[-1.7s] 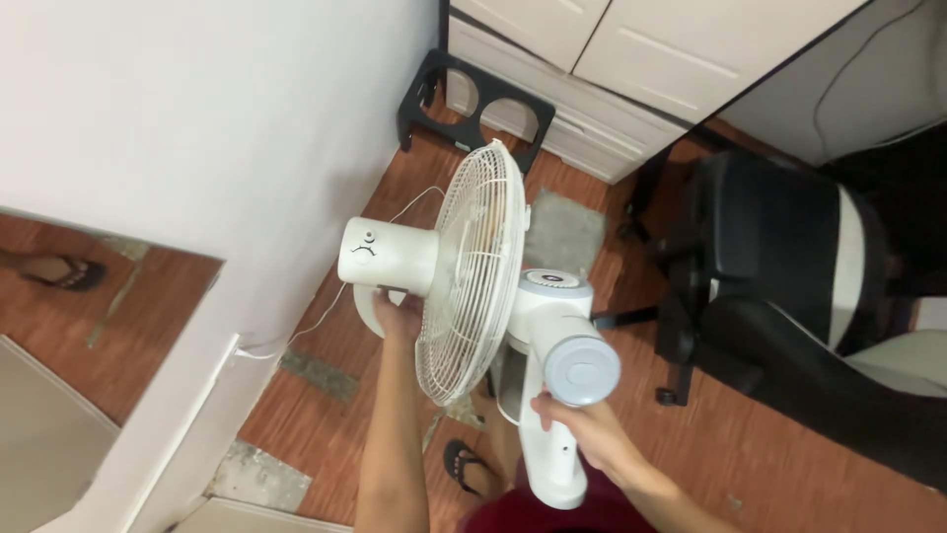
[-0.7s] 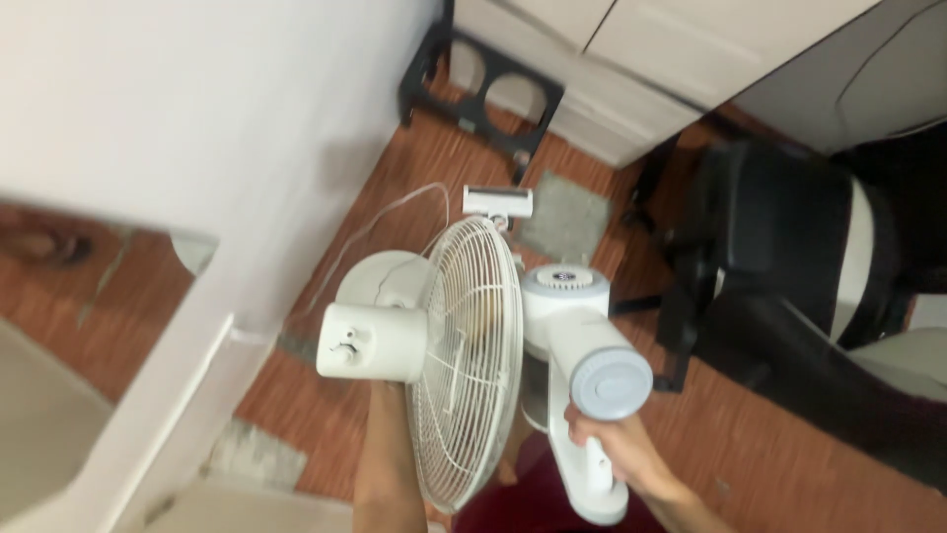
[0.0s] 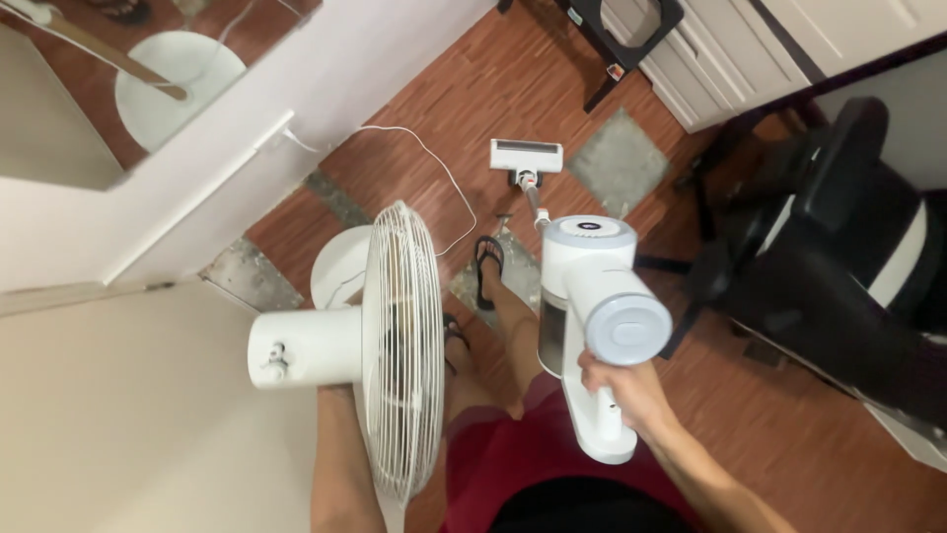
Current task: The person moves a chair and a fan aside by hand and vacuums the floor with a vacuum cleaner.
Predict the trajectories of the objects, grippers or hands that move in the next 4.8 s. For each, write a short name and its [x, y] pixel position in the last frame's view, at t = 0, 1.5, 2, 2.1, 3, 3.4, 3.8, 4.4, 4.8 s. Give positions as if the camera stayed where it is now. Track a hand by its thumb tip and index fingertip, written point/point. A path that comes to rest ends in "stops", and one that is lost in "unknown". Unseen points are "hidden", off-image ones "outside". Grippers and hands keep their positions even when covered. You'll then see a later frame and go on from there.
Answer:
white cordless stick vacuum: [592, 296] [656, 434] [689, 410] [682, 399] [556, 294] [694, 315] [661, 247] [551, 266] [686, 228]
left hand: [310, 318]/[327, 304] [586, 408]/[604, 387] [613, 366]/[633, 356] [607, 357]/[629, 347] [533, 374]/[543, 354] [653, 356]/[659, 342] [611, 282]/[624, 269] [530, 275]/[574, 267] [615, 241]/[626, 255]
right hand: [589, 381]/[586, 360] [761, 507]/[719, 493] [759, 495]/[739, 463] [745, 483]/[733, 453] [573, 341]/[572, 332] [742, 381]/[738, 363] [701, 316]/[703, 306] [585, 338]/[575, 313] [739, 286]/[743, 274]

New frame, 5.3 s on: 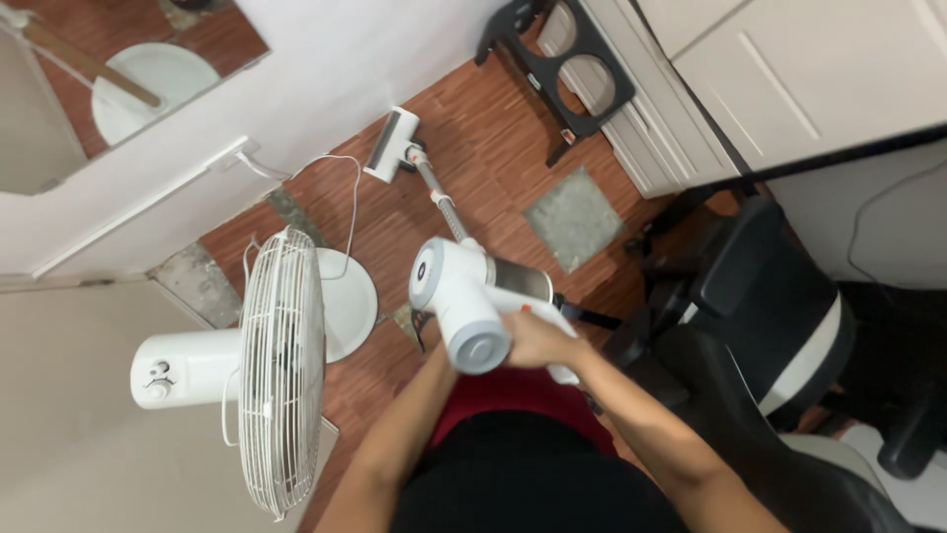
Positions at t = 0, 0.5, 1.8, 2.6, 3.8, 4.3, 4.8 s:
white cordless stick vacuum: [465, 293] [430, 309] [447, 294] [567, 295] [504, 255] [520, 209] [528, 321]
left hand: [447, 276]/[481, 268] [416, 306]/[459, 297] [400, 306]/[425, 302] [530, 303]/[511, 265] [461, 293]/[423, 253] [447, 255]/[442, 243] [464, 322]/[470, 322]
right hand: [491, 361]/[483, 336] [494, 374]/[479, 352] [449, 362]/[456, 357] [579, 337]/[583, 326] [472, 290]/[478, 289] [483, 234]/[488, 237] [515, 392]/[515, 397]

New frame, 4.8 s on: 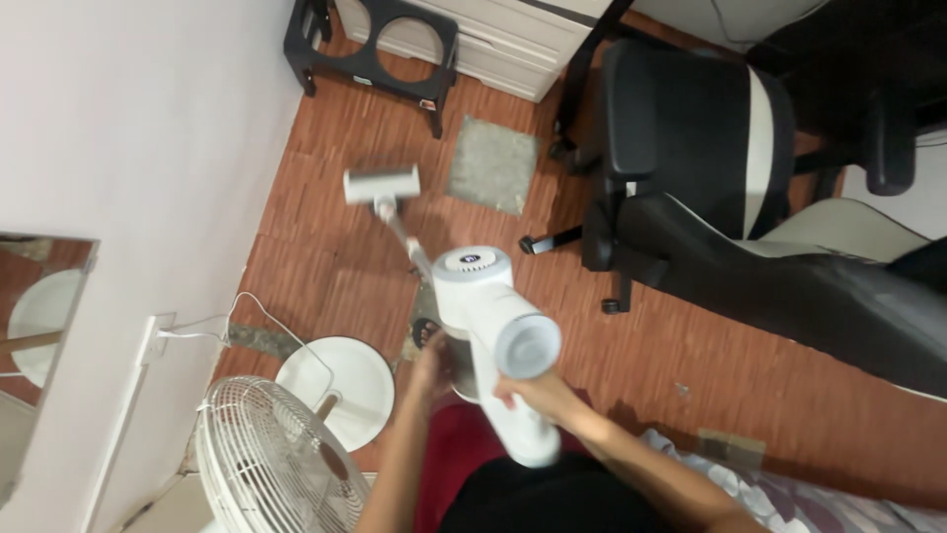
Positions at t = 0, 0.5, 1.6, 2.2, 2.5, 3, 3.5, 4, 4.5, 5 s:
white cordless stick vacuum: [485, 308] [481, 290] [636, 343] [571, 264] [509, 246] [537, 268] [537, 288] [535, 302] [539, 322] [556, 429]
left hand: [441, 342]/[448, 336] [431, 317]/[435, 309] [573, 336]/[574, 357] [527, 238]/[538, 252] [475, 218]/[489, 229] [478, 251]/[480, 251] [501, 243]/[507, 243] [480, 276]/[487, 289] [502, 276]/[502, 291] [510, 368]/[517, 381]
right hand: [501, 388]/[504, 393] [478, 350]/[487, 359] [669, 405]/[672, 410] [555, 317]/[557, 320] [487, 288]/[498, 278] [514, 290]/[519, 289] [515, 290]/[520, 295] [518, 332]/[523, 331] [519, 346]/[526, 345] [578, 475]/[579, 481]

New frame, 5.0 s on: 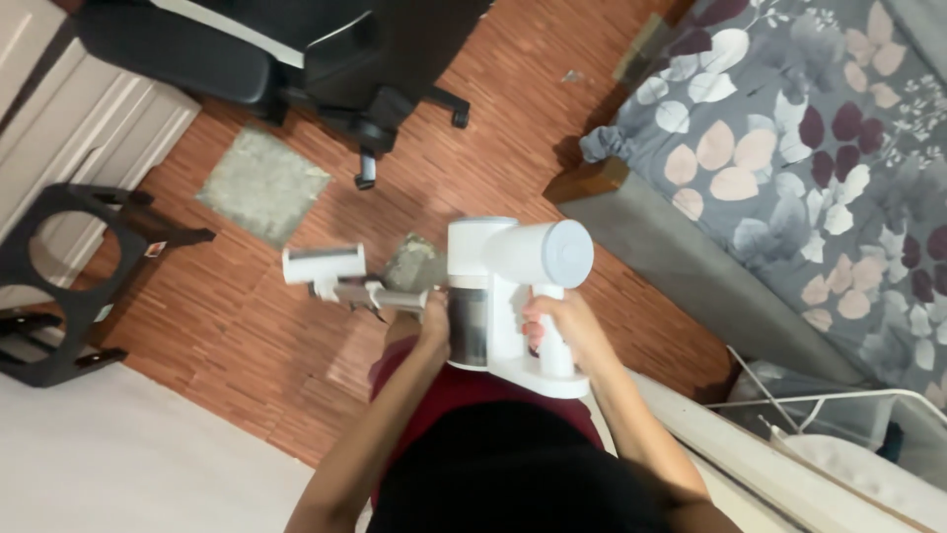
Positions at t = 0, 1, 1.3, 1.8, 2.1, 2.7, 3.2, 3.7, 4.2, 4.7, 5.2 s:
white cordless stick vacuum: [500, 284] [527, 252] [617, 282] [591, 250] [536, 230] [551, 390] [651, 364] [695, 373] [722, 358] [654, 353] [657, 383]
left hand: [440, 291]/[459, 284] [494, 224]/[512, 240] [569, 255]/[575, 283] [549, 206]/[556, 225] [496, 205]/[488, 224] [512, 333]/[495, 356] [650, 311]/[629, 321] [662, 313]/[649, 311] [687, 278]/[669, 282] [622, 298]/[613, 297] [629, 341]/[622, 339]
right hand: [527, 308]/[534, 307] [539, 308]/[556, 264] [644, 345]/[638, 333] [570, 274]/[571, 273] [512, 244]/[513, 246] [574, 392]/[575, 396] [679, 354]/[668, 355] [724, 357]/[720, 358] [709, 327]/[698, 334] [756, 370]/[723, 362] [717, 387]/[698, 390]

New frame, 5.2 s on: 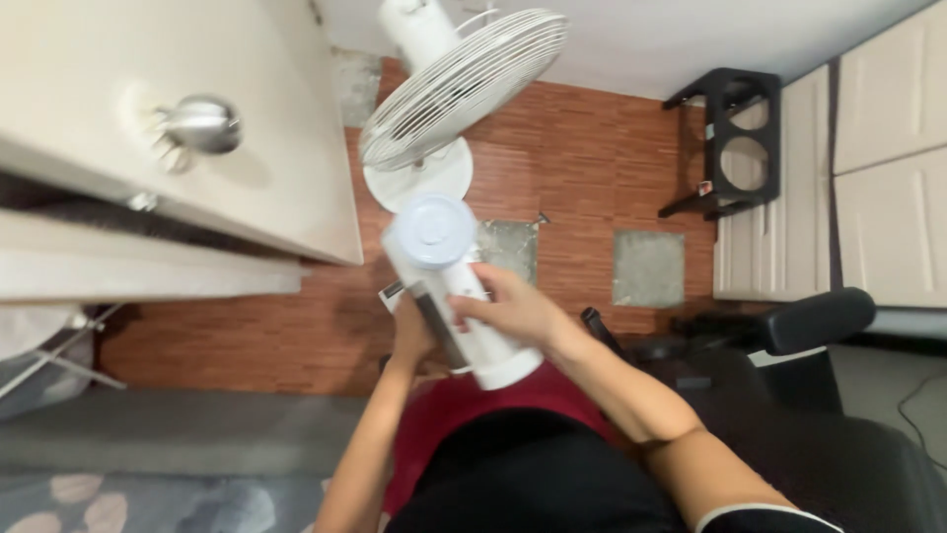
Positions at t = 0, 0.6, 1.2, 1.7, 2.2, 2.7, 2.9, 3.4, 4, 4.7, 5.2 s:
white pedestal fan: [456, 92] [456, 92] [456, 92] [534, 45] [631, 45] [632, 52] [633, 52] [624, 73] stops
white cordless stick vacuum: [441, 278] [408, 205] [387, 182] [484, 132] [572, 29] [563, 73] [550, 91] [568, 118] [529, 237] [484, 255] [513, 369]
left hand: [455, 304]/[454, 303] [446, 252]/[422, 232] [457, 207]/[427, 200] [515, 152]/[500, 147] [597, 65]/[584, 50] [575, 100]/[565, 88] [567, 120]/[551, 104] [547, 175]/[543, 159] [383, 290]/[372, 281] [354, 326]/[350, 314] [298, 240]/[235, 221]
right hand: [451, 303]/[443, 291] [450, 135]/[443, 147] [460, 49]/[477, 59] outside outside outside outside [601, 114]/[583, 98] [534, 279]/[538, 275] [475, 292]/[483, 293] [513, 412]/[521, 410]

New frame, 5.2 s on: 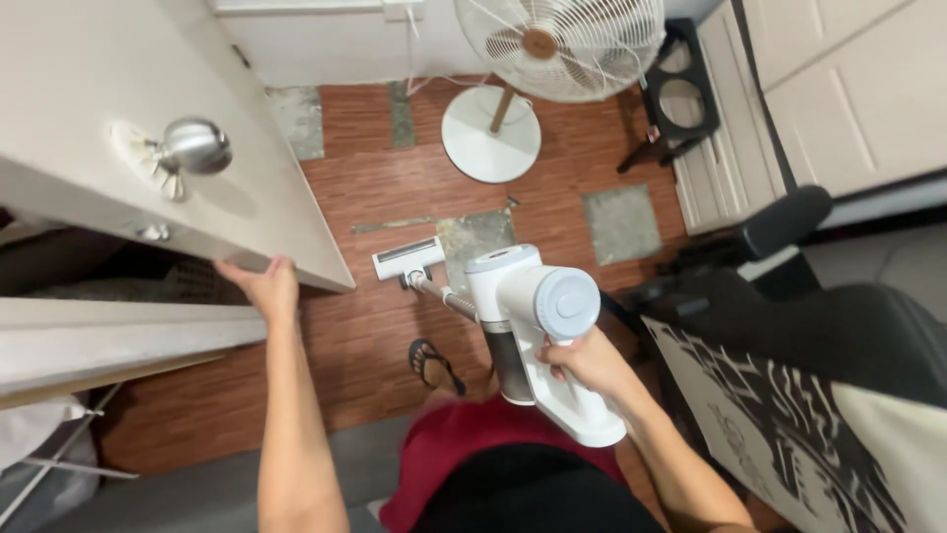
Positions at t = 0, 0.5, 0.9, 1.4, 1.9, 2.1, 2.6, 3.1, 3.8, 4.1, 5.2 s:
white cordless stick vacuum: [530, 314] [576, 328] [537, 234] [500, 154] [451, 112] [462, 130] [471, 149] [451, 83] [462, 206] [458, 175] [567, 349]
cream door with silver knob: [170, 133] [247, 115] [207, 97] stops
left hand: [286, 262]/[218, 259] [336, 195]/[271, 215] [468, 265]/[479, 274] [475, 215]/[460, 207] [445, 194]/[456, 189] [450, 208]/[458, 200] [435, 215]/[431, 212] [447, 174]/[448, 169] [420, 236]/[443, 250] [418, 214]/[427, 219] [502, 335]/[522, 323]
right hand: [541, 353]/[547, 349] [582, 364]/[587, 361] [544, 274]/[547, 273] [503, 179]/[505, 183] [444, 152]/[455, 146] [456, 174]/[466, 160] [461, 187]/[466, 189] [444, 128]/[450, 118] [452, 243]/[455, 238] [454, 216]/[465, 201] [651, 390]/[620, 372]

